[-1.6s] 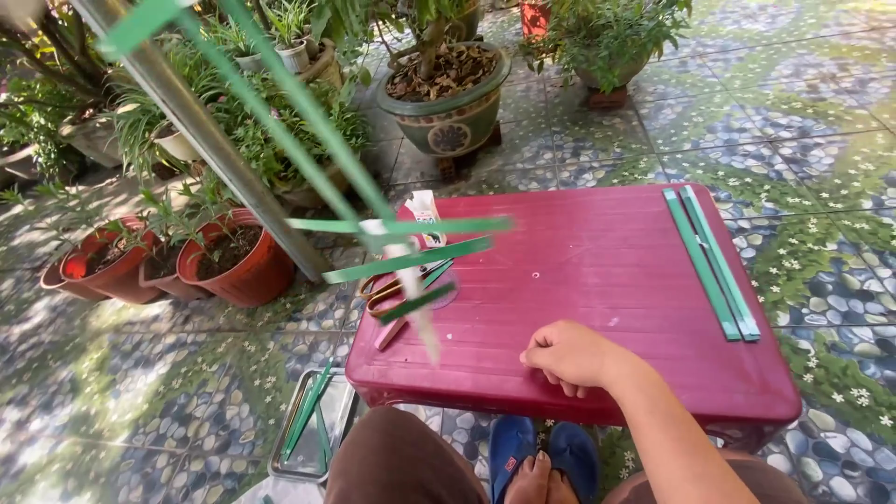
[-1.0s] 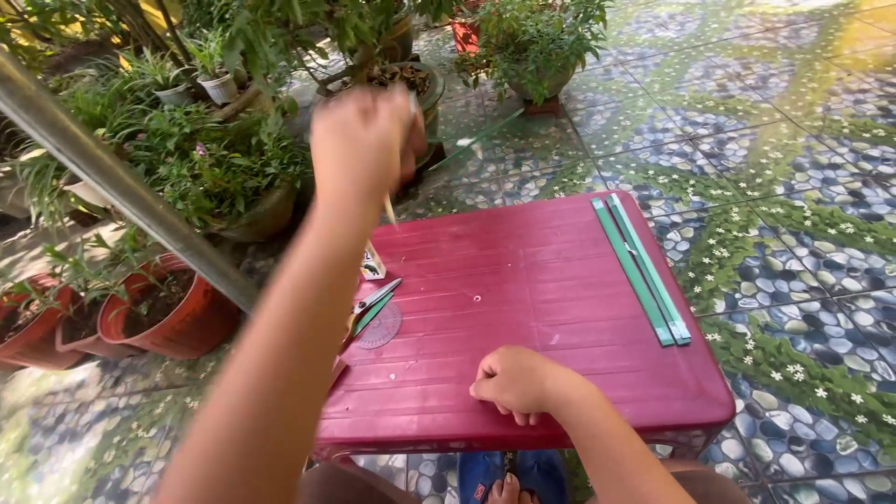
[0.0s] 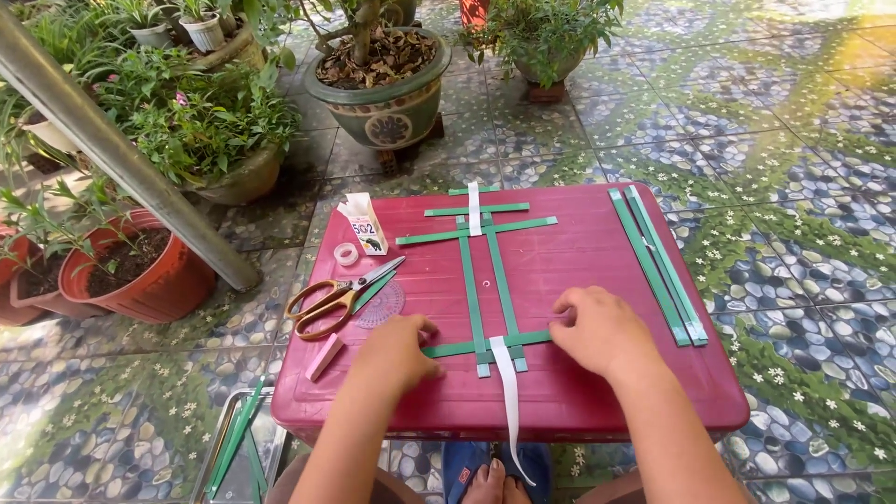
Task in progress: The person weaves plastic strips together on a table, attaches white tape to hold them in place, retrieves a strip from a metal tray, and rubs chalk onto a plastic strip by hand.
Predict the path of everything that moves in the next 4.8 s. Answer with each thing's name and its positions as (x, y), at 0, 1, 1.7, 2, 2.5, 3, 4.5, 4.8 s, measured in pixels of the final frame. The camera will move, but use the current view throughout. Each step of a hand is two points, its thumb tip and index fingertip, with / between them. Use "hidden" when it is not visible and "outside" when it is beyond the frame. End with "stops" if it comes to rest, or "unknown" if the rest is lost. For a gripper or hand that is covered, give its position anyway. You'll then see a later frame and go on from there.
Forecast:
woven green strip frame with white tape: (487, 284) (484, 265) stops
left hand: (440, 367)/(434, 328) (467, 341)/(470, 324) (470, 339)/(477, 322) stops
right hand: (558, 322)/(557, 314) (493, 344)/(498, 323) (500, 343)/(495, 324) (501, 342)/(496, 325) (500, 346)/(496, 342) (500, 341)/(495, 328) (506, 329)/(499, 319) (501, 327)/(499, 321)

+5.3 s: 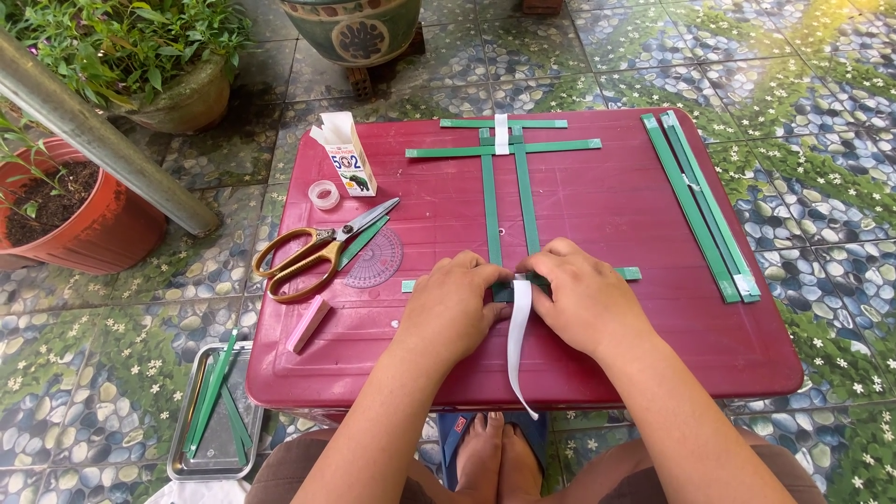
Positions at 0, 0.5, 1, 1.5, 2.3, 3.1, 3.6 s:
right hand: (533, 287)/(525, 275) (536, 287)/(530, 283) (543, 275)/(533, 285) (527, 278)/(522, 271) (549, 294)/(525, 292) (545, 317)/(534, 318) (525, 321)/(533, 315)

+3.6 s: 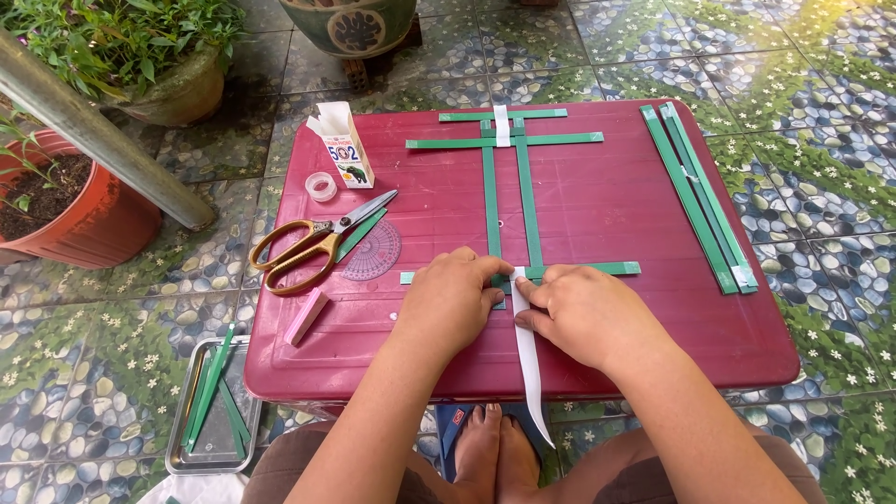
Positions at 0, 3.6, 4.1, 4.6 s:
short green plastic strip: hidden (172, 390) (415, 210) (546, 108)
left hand: (496, 290)/(506, 271) (199, 422)/(203, 418) (362, 288)/(370, 269) (492, 122)/(492, 123)

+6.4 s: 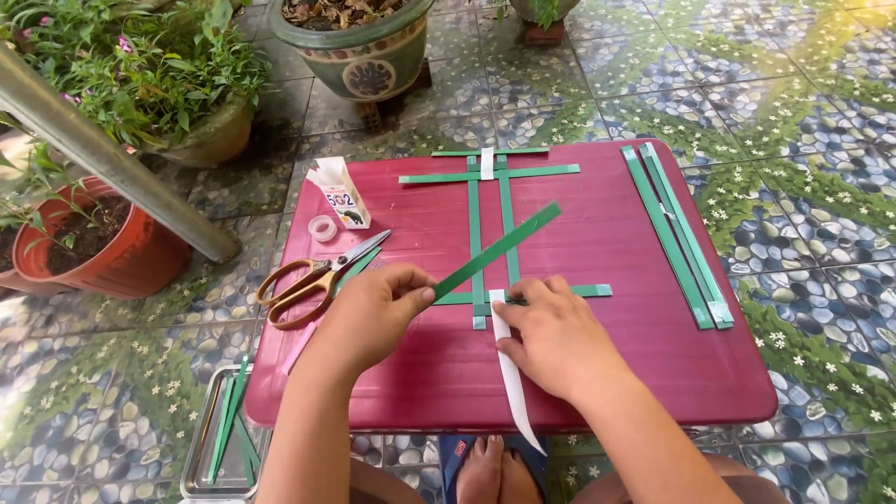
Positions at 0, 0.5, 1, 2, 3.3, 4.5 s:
short green plastic strip: (494, 253) (496, 285) (503, 303) (502, 341) stops
left hand: (428, 294)/(441, 291) (426, 305)/(436, 309) (434, 315)/(444, 316) (503, 377)/(497, 304) (512, 373)/(503, 306) (512, 373)/(503, 306)
right hand: (505, 342)/(499, 312) (501, 345)/(500, 314) (499, 347)/(500, 330) (516, 350)/(519, 330) (532, 340)/(539, 330) (530, 342)/(536, 335)

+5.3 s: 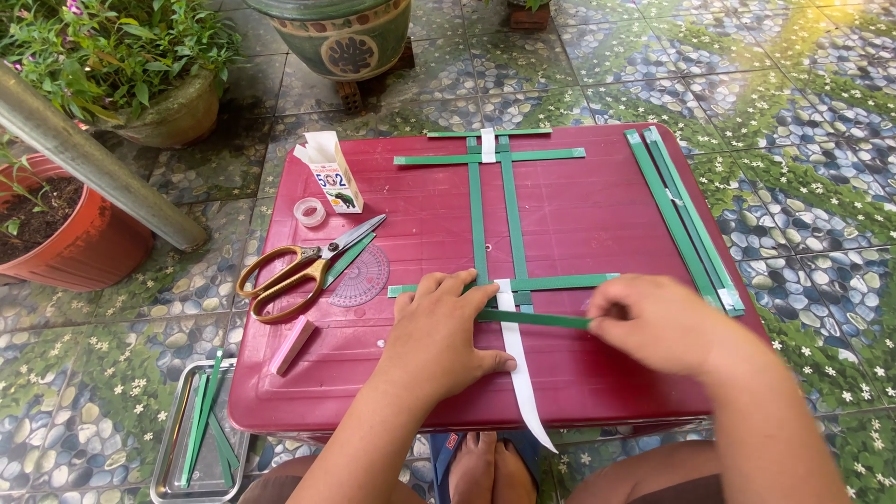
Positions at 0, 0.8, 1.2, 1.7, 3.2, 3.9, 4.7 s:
short green plastic strip: (536, 319) (564, 332) (543, 326) (525, 329) (509, 328) stops
left hand: (508, 363)/(496, 288) (493, 352)/(493, 313) (468, 338)/(495, 326) (454, 329)/(460, 317) (417, 325)/(425, 325) (416, 330)/(427, 324) (413, 322)/(426, 320)
right hand: (601, 327)/(599, 330) (629, 330)/(624, 346) (599, 326)/(590, 330) (577, 339)/(568, 324) (595, 331)/(585, 324) unknown

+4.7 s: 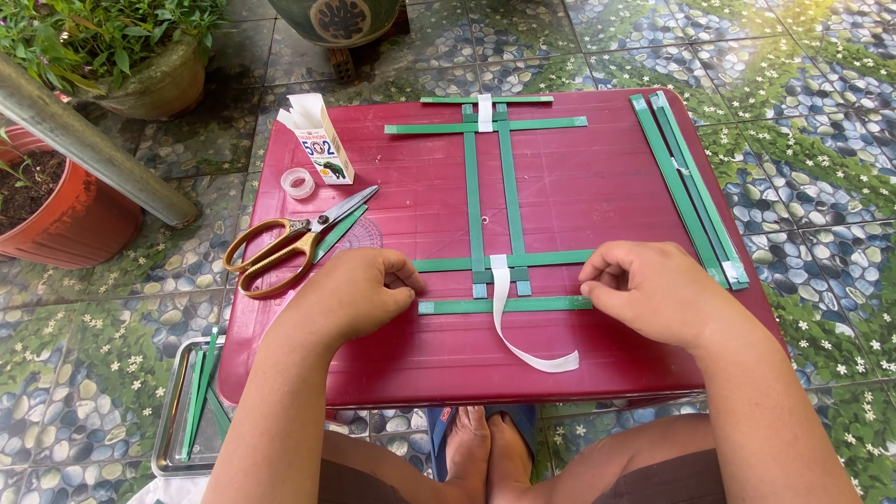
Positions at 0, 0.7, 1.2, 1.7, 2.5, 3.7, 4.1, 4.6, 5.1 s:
short green plastic strip: (504, 305) (526, 315) (561, 307) (660, 233) (572, 258) (527, 185) (501, 181) (528, 192) (575, 222)
pink chalk stick: (282, 321) (282, 321) (282, 321) (282, 321) (392, 287) (527, 287) (567, 252) (578, 256) (586, 232)
left hand: (406, 298)/(420, 296) (454, 330)/(454, 316) (433, 274)/(426, 269) (446, 253)/(445, 244) (389, 270)/(390, 256) (528, 269)/(518, 242) (514, 260)/(489, 201) (486, 258)/(515, 259) (515, 269)/(529, 285)
right hand: (593, 293)/(586, 290) (598, 317)/(588, 302) (653, 328)/(650, 332) (737, 208)/(729, 198) (660, 204)/(662, 188) (528, 298)/(521, 262) (567, 255)/(560, 256) (573, 268)/(572, 245) (562, 245)/(573, 290)

